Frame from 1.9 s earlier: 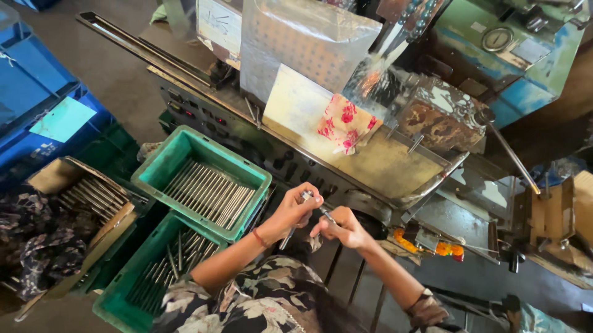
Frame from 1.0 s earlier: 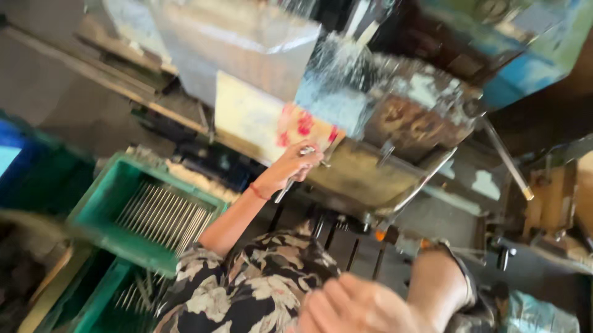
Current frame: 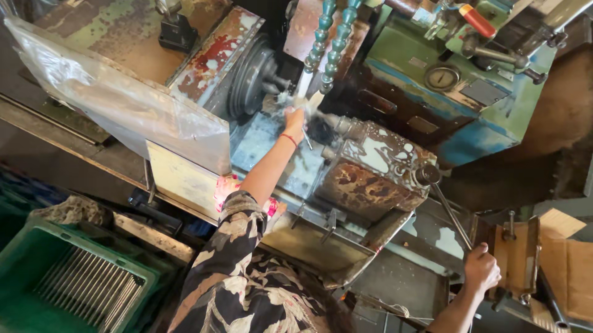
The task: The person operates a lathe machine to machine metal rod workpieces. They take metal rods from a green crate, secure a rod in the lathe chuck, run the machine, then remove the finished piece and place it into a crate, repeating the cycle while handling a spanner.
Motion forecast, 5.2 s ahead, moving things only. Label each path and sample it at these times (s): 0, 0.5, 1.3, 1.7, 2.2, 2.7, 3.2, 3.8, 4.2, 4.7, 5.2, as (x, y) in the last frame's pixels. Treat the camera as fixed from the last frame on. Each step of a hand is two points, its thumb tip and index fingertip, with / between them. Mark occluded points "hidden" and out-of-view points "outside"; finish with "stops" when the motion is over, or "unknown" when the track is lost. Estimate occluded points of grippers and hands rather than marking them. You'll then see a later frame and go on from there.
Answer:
steel rod: (305, 136) (304, 129) (317, 110) (306, 116) (297, 106) (298, 106) (305, 108) (288, 118) (288, 118) hidden hidden
steel rod: (302, 109) (301, 105) (313, 110) (303, 117) (294, 108) (292, 107) (295, 113) (173, 219) (56, 311) outside outside
spanner-like ring clamp (lathe dog): (294, 128) (298, 115) (300, 92) (287, 99) (279, 97) (278, 96) (280, 94) (232, 131) hidden hidden hidden
spanner-like ring clamp (lathe dog): (284, 98) (282, 97) (295, 93) (284, 101) (276, 99) (273, 99) (277, 98) (182, 214) (69, 303) outside outside
long metal tailstock lever: (452, 217) (451, 220) (454, 217) (455, 217) (454, 218) (451, 223) (454, 229) stops
left hand: (307, 100)/(301, 100) (305, 98)/(300, 98) (323, 95)/(309, 86) (313, 99)/(298, 93) (301, 92)/(283, 86) (298, 90)/(281, 84) (298, 80)/(286, 80) (191, 220)/(195, 220) (78, 301)/(62, 303) outside outside
right hand: (487, 236)/(480, 256) (483, 242)/(476, 259) (494, 237)/(485, 250) (495, 235)/(478, 253) (488, 236)/(480, 251) (480, 251)/(473, 263) (451, 294)/(454, 303) outside (142, 319)/(144, 316) outside outside

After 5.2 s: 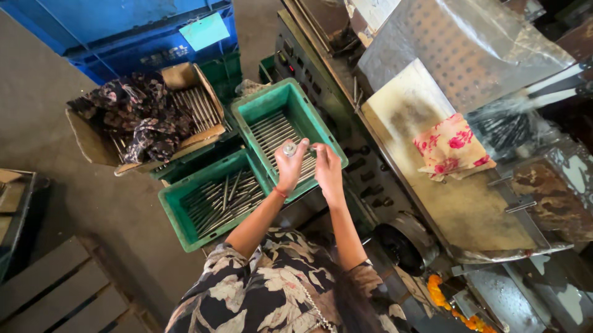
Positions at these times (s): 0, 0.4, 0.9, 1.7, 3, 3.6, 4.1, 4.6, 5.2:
steel rod: (289, 151) (292, 148) (300, 141) (307, 167) hidden hidden hidden hidden hidden
steel rod: hidden hidden hidden hidden (226, 192) (318, 184) (350, 193) (332, 198) (366, 202)
spanner-like ring clamp (lathe dog): (300, 149) (304, 148) (312, 140) (321, 138) (366, 204) (354, 185) (363, 194) (367, 185) (380, 209)
left hand: (305, 140)/(296, 156) (309, 138)/(305, 151) (320, 132)/(311, 149) (314, 130)/(315, 145) (234, 179)/(228, 179) (325, 183)/(330, 168) (362, 202)/(365, 183) (372, 186)/(366, 184) (389, 212)/(383, 205)
right hand: (320, 149)/(311, 151) (322, 146)/(315, 146) (323, 139)/(326, 135) (323, 141)/(328, 137) (374, 213)/(377, 212) (367, 196)/(367, 192) (382, 208)/(373, 202) (377, 202)/(378, 199) (387, 221)/(392, 216)

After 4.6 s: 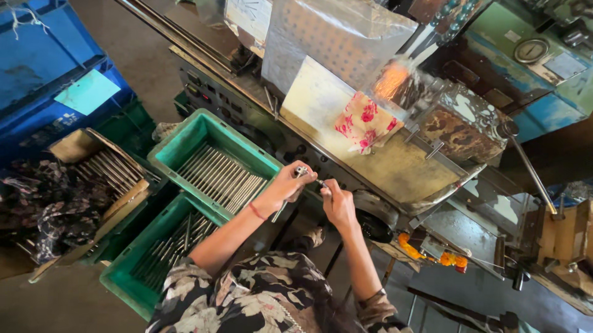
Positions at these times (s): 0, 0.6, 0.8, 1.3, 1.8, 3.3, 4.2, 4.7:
steel rod: (284, 201) (314, 191) (307, 213) (313, 222) (300, 221) (448, 61) (450, 53) (455, 37)
spanner-like ring clamp (lathe dog): (310, 177) (328, 193) (333, 194) (341, 198) (326, 199) hidden (437, 45) (435, 33)
long metal tailstock lever: (533, 173) (533, 173) (533, 173) (533, 173) (533, 173) (558, 128) (552, 129) (551, 130)
left hand: (315, 175)/(309, 176) (336, 192)/(329, 188) (338, 192)/(332, 189) (345, 196)/(340, 196) (322, 193)/(319, 194) (444, 39)/(436, 42) (449, 34)/(442, 37) (454, 35)/(438, 31)
right hand: (325, 188)/(326, 185) (339, 201)/(342, 194) (342, 208)/(342, 203) (348, 216)/(341, 225) (326, 212)/(338, 219) (573, 148)/(567, 165) (578, 153)/(568, 167) (581, 153)/(566, 167)

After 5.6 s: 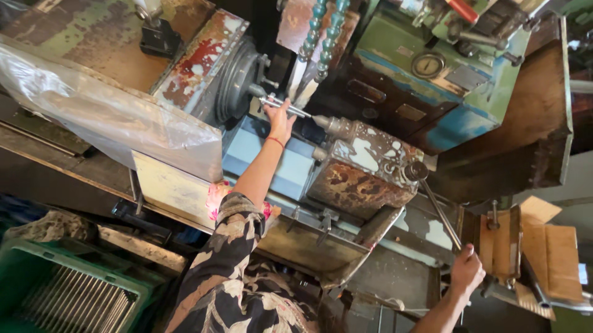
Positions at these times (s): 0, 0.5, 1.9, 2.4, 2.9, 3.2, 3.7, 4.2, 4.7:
steel rod: (280, 109) (280, 111) outside outside outside outside outside outside hidden
steel rod: (288, 108) (291, 113) (206, 202) hidden hidden hidden hidden hidden hidden
spanner-like ring clamp (lathe dog): (266, 102) (266, 104) outside outside outside outside outside outside outside
long metal tailstock lever: (442, 215) (444, 223) (426, 264) stops
left hand: (290, 95)/(270, 88) (288, 95)/(270, 90) (50, 331)/outside outside outside outside outside outside outside/(47, 331)
right hand: (471, 237)/(465, 247) (463, 253)/(473, 256) outside outside outside outside outside outside outside

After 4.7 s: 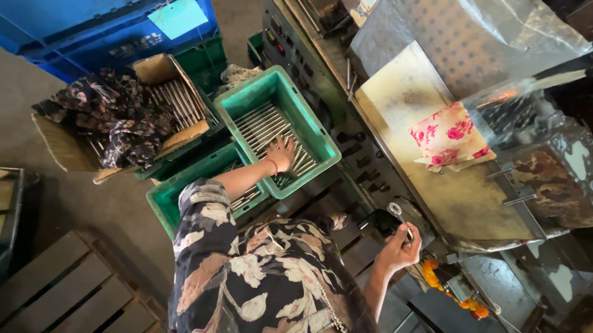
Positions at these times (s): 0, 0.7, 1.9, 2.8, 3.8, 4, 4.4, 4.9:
steel rod: hidden hidden hidden (215, 184) (311, 197) (324, 202) (349, 197) (379, 200)
spanner-like ring clamp (lathe dog): (399, 216) (391, 208) (385, 209) (367, 207) (339, 180) (350, 185) (364, 195) (391, 205)
left hand: (298, 174)/(293, 138) (290, 161)/(298, 134) (302, 130)/(300, 129) (221, 172)/(218, 173) (326, 180)/(335, 169) (343, 187)/(348, 175) (368, 210)/(366, 197) (402, 211)/(396, 203)
right hand: (404, 226)/(407, 224) (395, 217)/(399, 215) (388, 218)/(393, 214) (372, 215)/(376, 211) (351, 190)/(350, 184) (366, 203)/(360, 194) (384, 203)/(372, 212) (397, 218)/(402, 212)

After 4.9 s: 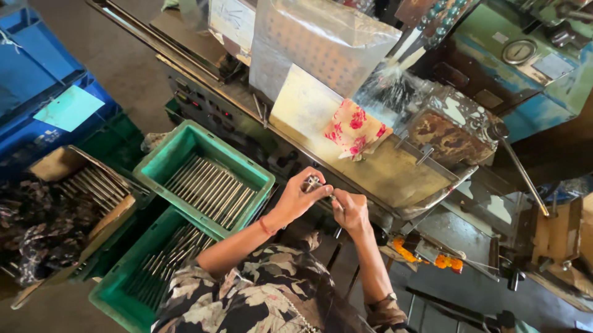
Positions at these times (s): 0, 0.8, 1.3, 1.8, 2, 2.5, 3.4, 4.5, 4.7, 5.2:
steel rod: hidden hidden hidden (425, 50) (426, 49) (422, 55) (414, 50) stops
steel rod: (309, 188) (340, 185) (408, 143) (421, 76) (418, 69) (426, 65) (417, 49) stops
spanner-like ring clamp (lathe dog): (322, 189) (367, 166) (432, 134) (420, 61) (418, 52) (420, 44) (404, 38) stops
spanner-like ring clamp (lathe dog): hidden hidden hidden (411, 42) (413, 37) (415, 40) (401, 40) stops
long metal tailstock lever: (524, 177) (524, 177) (524, 177) (525, 161) (523, 162) (525, 162) (525, 161) (522, 163) (521, 165) (517, 165)
left hand: (330, 188)/(323, 185) (373, 164)/(366, 163) (440, 128)/(432, 130) (434, 50)/(429, 48) (432, 45)/(425, 39) (434, 40)/(424, 37) (427, 41)/(408, 34) (424, 35)/(405, 31) stops
right hand: (332, 198)/(336, 192) (375, 188)/(368, 198) (434, 153)/(427, 165) (563, 160)/(560, 175) (565, 160)/(555, 178) (571, 158)/(561, 173) (573, 157)/(556, 174) (560, 165)/(553, 174) (556, 170)/(550, 179) (553, 169)/(555, 176)

